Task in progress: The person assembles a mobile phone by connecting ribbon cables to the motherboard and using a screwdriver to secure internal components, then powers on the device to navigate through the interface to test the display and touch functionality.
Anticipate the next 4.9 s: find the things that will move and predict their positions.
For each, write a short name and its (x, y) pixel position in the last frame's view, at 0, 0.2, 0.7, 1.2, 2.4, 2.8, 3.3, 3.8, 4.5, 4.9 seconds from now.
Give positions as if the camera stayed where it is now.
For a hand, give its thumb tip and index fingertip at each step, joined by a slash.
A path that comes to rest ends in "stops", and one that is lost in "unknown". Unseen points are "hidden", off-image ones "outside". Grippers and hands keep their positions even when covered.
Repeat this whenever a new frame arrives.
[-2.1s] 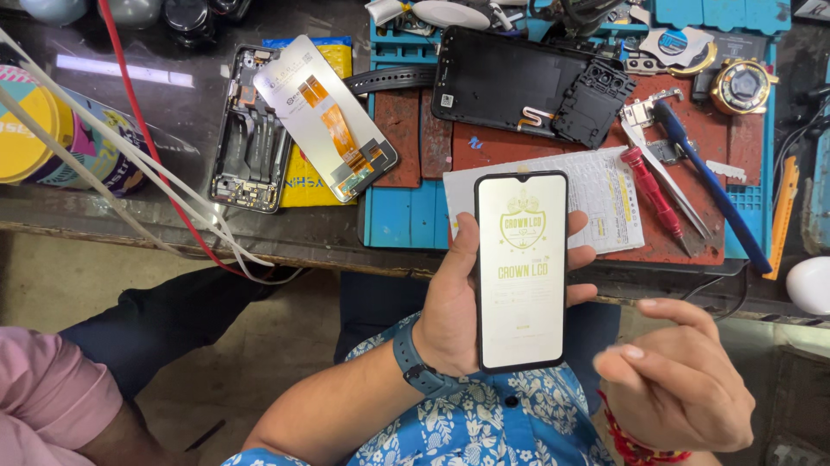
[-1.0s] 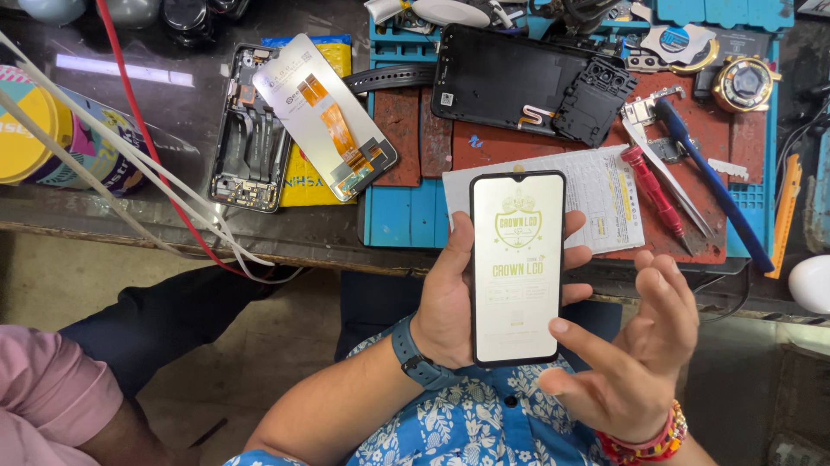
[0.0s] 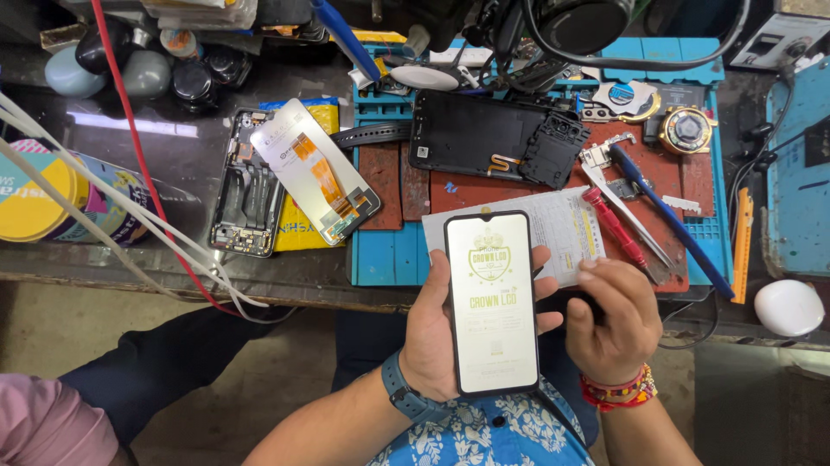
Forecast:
right hand: (569, 290)/(585, 276) (562, 294)/(569, 279) (561, 286)/(570, 275) (564, 325)/(572, 296) (516, 457)/(510, 373) (515, 448)/(513, 369) (509, 453)/(509, 367) (471, 445)/(480, 347) (489, 422)/(505, 343) (474, 436)/(485, 347)

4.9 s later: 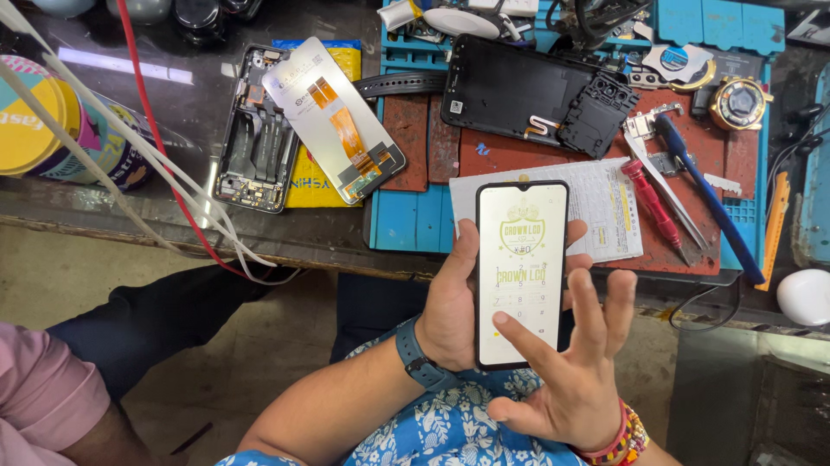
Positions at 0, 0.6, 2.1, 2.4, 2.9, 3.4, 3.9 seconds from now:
left hand: (459, 215)/(552, 204) (461, 216)/(553, 204) (456, 221)/(562, 227) (456, 219)/(561, 223) (456, 220)/(560, 213) (461, 216)/(557, 208) (459, 216)/(555, 207)
right hand: (492, 413)/(504, 324) (582, 399)/(582, 321) (588, 278)/(607, 244) (581, 274)/(604, 244) (579, 277)/(610, 246) (598, 345)/(599, 294) (556, 389)/(555, 324)

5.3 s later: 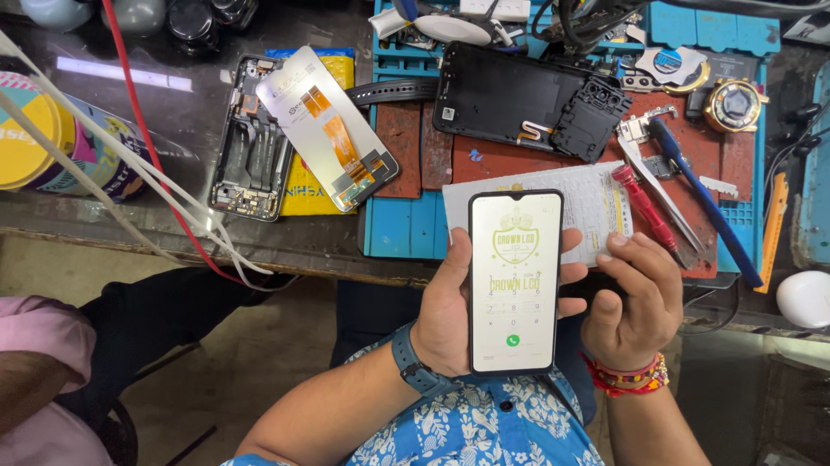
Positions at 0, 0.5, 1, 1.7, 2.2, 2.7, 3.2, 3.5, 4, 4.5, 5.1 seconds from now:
right hand: (598, 290)/(604, 254) (590, 274)/(594, 261) (591, 274)/(598, 265) (589, 272)/(595, 265) (584, 269)/(593, 263) (590, 273)/(596, 261) (597, 357)/(589, 301) (552, 366)/(553, 306) (539, 358)/(544, 293) (568, 372)/(568, 301) (550, 403)/(541, 341)

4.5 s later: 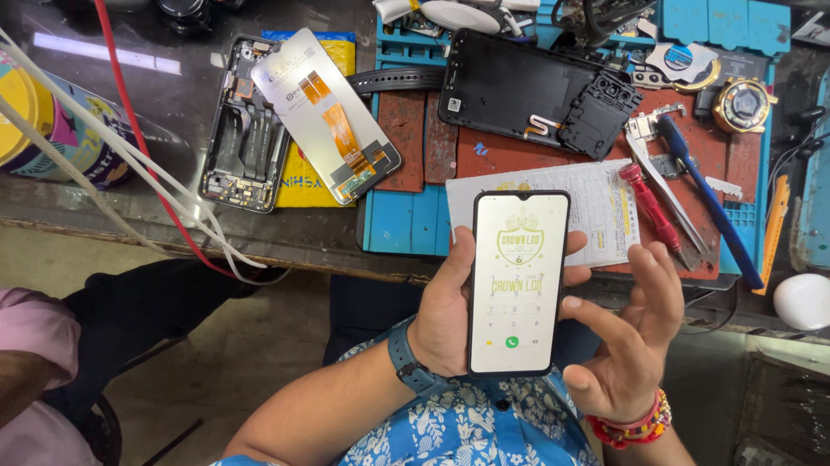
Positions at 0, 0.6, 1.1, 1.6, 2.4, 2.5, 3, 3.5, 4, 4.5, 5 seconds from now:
right hand: (571, 378)/(569, 304) (552, 409)/(541, 345) (546, 410)/(537, 346) unknown

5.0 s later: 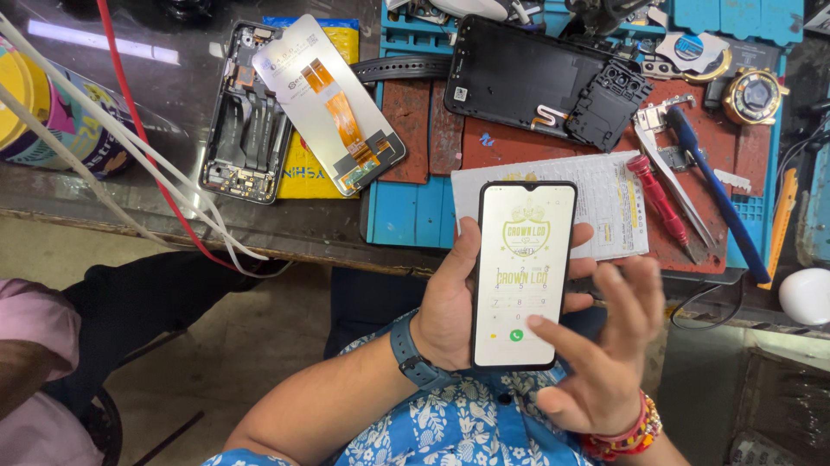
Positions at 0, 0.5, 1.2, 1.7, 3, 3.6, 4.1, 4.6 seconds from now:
left hand: (459, 210)/(562, 205) (459, 214)/(562, 207) (457, 217)/(562, 211) (458, 218)/(562, 228) (460, 219)/(565, 238) (457, 217)/(558, 212) stops
right hand: (542, 403)/(532, 321) (613, 405)/(587, 316) (618, 345)/(603, 281) (588, 326)/(591, 277) (584, 321)/(590, 280) (591, 428)/(583, 341) (535, 455)/(525, 374) (536, 453)/(522, 374)

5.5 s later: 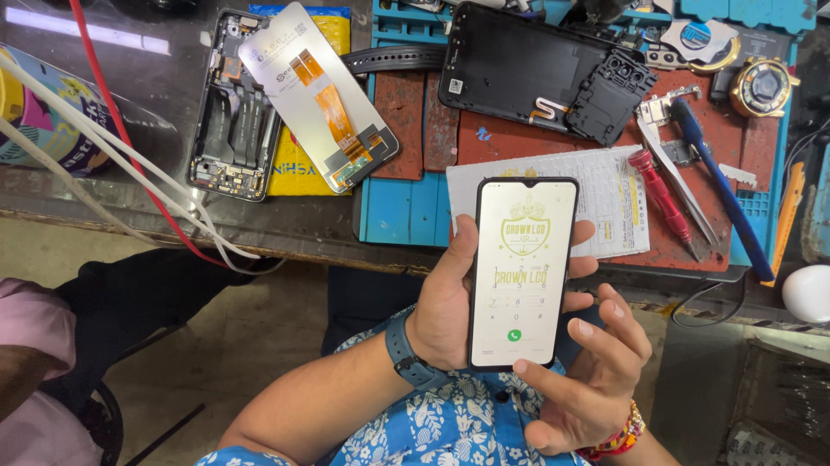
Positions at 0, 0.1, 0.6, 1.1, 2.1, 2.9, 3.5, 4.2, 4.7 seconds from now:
right hand: (529, 446)/(517, 368) (531, 447)/(516, 368) (528, 444)/(514, 365) outside/(549, 370) (501, 425)/(510, 335) (485, 406)/(500, 324) (484, 405)/(502, 323) (498, 388)/(520, 310) (504, 350)/(525, 271)

